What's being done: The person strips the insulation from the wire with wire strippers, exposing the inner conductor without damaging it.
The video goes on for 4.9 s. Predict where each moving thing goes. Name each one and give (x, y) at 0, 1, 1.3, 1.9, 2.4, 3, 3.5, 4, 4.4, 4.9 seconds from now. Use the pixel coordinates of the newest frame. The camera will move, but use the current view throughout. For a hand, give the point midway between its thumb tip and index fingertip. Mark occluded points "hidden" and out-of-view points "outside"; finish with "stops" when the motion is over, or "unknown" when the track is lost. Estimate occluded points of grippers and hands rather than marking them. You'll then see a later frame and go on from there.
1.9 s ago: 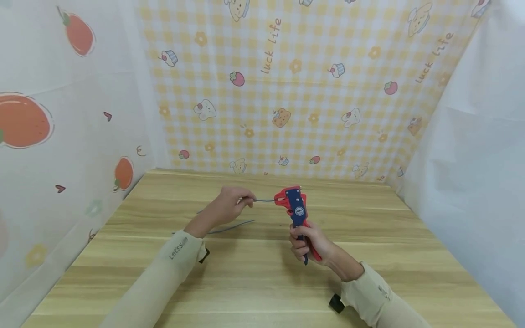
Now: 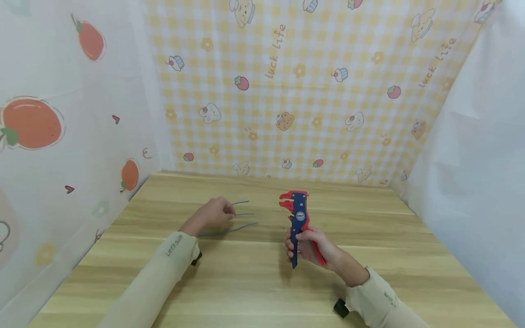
left hand: (230, 218) (228, 221) (226, 221) (225, 220) (221, 212) (219, 201) (215, 207) (214, 206) (217, 204) (220, 205)

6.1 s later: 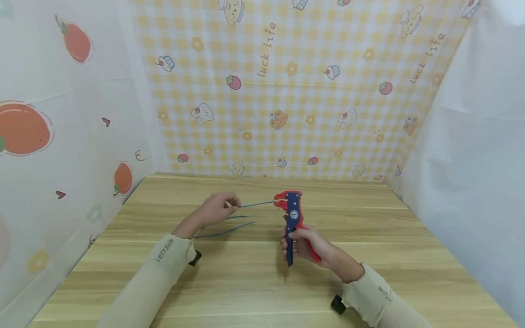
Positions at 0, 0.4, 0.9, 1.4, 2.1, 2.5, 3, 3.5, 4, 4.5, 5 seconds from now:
thin blue wire: (245, 206) (249, 205) (250, 206) (250, 205) (249, 203) (244, 202) (237, 202) (229, 202) (223, 204) (219, 207) (217, 210)
left hand: (235, 210) (238, 210) (239, 209) (239, 208) (239, 206) (235, 205) (227, 205) (220, 204) (215, 205) (211, 208) (209, 212)

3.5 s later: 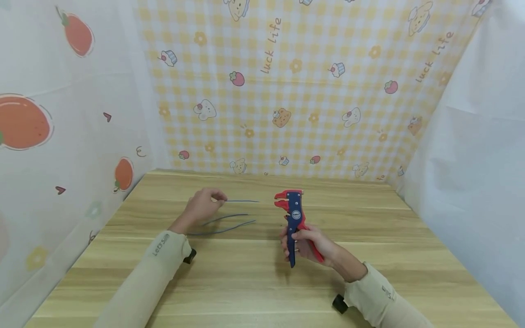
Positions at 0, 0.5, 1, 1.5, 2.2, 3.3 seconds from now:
thin blue wire: (231, 200) (225, 202) (221, 205) (219, 208) (218, 212) (220, 214)
left hand: (222, 203) (217, 204) (213, 207) (210, 210) (208, 214) (213, 208)

